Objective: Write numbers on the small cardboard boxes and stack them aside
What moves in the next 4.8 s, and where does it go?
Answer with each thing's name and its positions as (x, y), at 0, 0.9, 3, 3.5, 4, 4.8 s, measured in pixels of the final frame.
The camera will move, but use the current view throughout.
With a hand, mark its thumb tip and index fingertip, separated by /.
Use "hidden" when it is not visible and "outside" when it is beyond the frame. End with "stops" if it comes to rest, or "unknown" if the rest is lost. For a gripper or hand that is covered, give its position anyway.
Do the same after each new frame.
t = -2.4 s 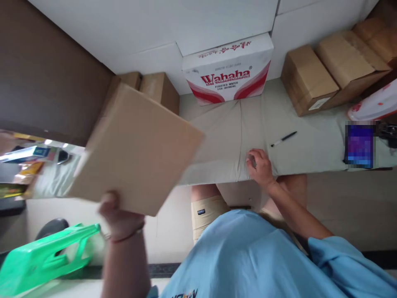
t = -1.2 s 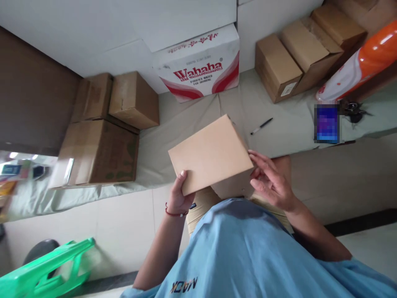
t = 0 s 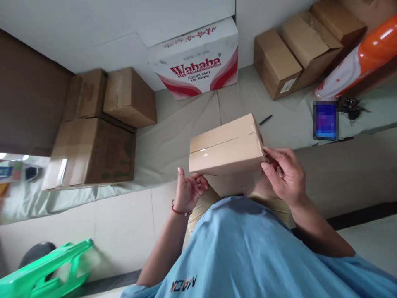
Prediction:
small brown cardboard box: (226, 147) (235, 157) (231, 165) (219, 157) stops
black and white pen: (265, 121) (265, 121) (265, 121) (261, 124) (250, 121) (211, 110)
left hand: (181, 164)/(207, 177) (169, 174)/(190, 163) (202, 169)/(199, 159) (238, 189)/(239, 171) (240, 189)/(236, 172) (241, 185)/(236, 169)
right hand: (263, 165)/(262, 150) (281, 152)/(267, 143) (245, 147)/(256, 159) (261, 129)/(259, 128) unknown

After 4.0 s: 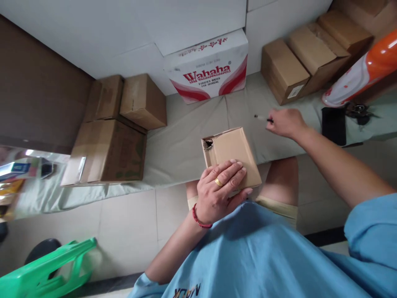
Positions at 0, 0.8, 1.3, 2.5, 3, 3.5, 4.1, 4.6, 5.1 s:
black and white pen: (259, 124) (226, 112) (219, 120) (221, 120) (222, 116) (224, 115) (223, 117) (226, 116) hidden
left hand: (251, 189)/(247, 173) (252, 185)/(247, 170) (243, 178)/(247, 171) (243, 180)/(249, 171) (243, 179)/(247, 171) (243, 179)/(249, 172) (243, 180)/(247, 172) (244, 180)/(248, 172) (234, 192)/(245, 174)

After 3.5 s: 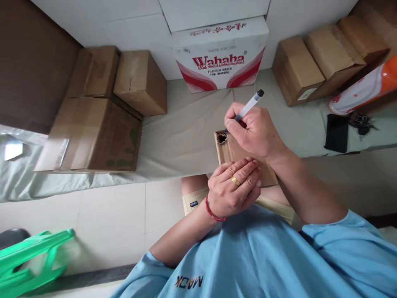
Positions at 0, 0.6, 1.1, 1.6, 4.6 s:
small brown cardboard box: (245, 158) (245, 159) (245, 159) (245, 156) (256, 138)
black and white pen: (246, 108) (245, 110) (248, 110) hidden (273, 121)
black smartphone: (337, 133) (337, 133) (337, 133) (337, 133) (273, 155)
left hand: (259, 180)/(265, 173) (259, 180)/(264, 173) (259, 181)/(264, 172) (246, 193)/(262, 174) (251, 182)/(249, 175)

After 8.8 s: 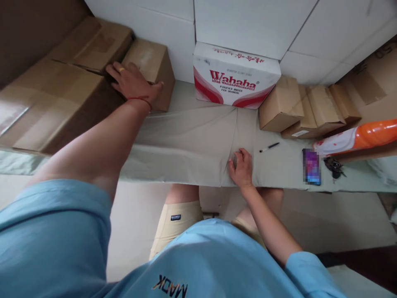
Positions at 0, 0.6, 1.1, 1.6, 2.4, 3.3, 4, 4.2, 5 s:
small brown cardboard box: (149, 73) (167, 121) (202, 191) (223, 192) (202, 193) (223, 205) (233, 214) (237, 206) (235, 210)
left hand: (171, 91)/(132, 68) (158, 134)/(135, 114) (170, 177)/(166, 169) (192, 186)/(196, 172) (168, 193)/(176, 189) (192, 226)/(187, 187) (199, 227)/(196, 196) (197, 232)/(194, 207) (199, 233)/(202, 198)
right hand: (231, 160)/(233, 153) (237, 158)/(239, 153) (250, 172)/(245, 170) (258, 190)/(247, 180) (241, 238)/(239, 228) (281, 222)/(263, 195) (267, 212)/(267, 193) (272, 220)/(279, 196) (277, 222)/(276, 198)

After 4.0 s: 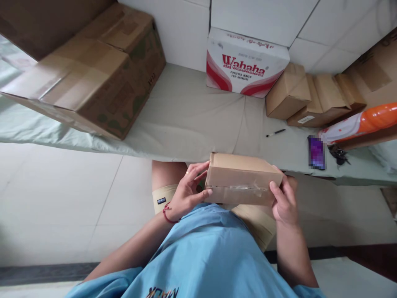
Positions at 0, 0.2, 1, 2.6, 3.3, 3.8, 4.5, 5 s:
small brown cardboard box: (243, 180) (248, 170) (245, 174) (241, 156) stops
black and white pen: (276, 132) (276, 132) (276, 132) (278, 133) (261, 126) (238, 118) (234, 125) (233, 125)
left hand: (211, 190)/(209, 163) (209, 193)/(208, 170) (212, 192)/(214, 167) (231, 178)/(246, 165) (231, 175)/(244, 164) (232, 176)/(243, 160) stops
right hand: (274, 182)/(274, 168) (279, 188)/(286, 168) (284, 189)/(282, 170) (274, 137)/(274, 133) unknown

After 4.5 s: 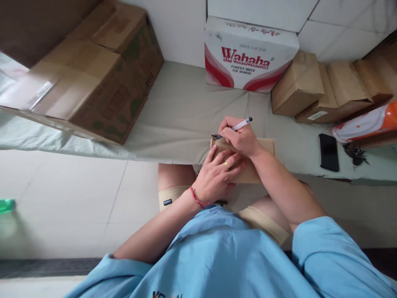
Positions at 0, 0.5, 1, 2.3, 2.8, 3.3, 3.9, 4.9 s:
small brown cardboard box: (243, 161) (243, 161) (242, 162) (244, 158) (244, 157) (244, 155) (250, 154) (245, 155)
black and white pen: (234, 128) (234, 128) (240, 127) (285, 138) stops
black smartphone: (329, 152) (329, 152) (329, 152) (328, 150) (323, 155) (317, 160) (229, 164) hidden
left hand: (234, 179)/(247, 162) (234, 179)/(247, 162) (234, 179)/(248, 163) (230, 180)/(244, 165) (227, 178)/(239, 169) (232, 177)/(240, 171) (219, 180)/(221, 174) (222, 179)/(223, 175)
right hand: (221, 131)/(224, 136) (220, 131)/(223, 137) (226, 124)/(229, 133) (309, 144)/(330, 135) unknown

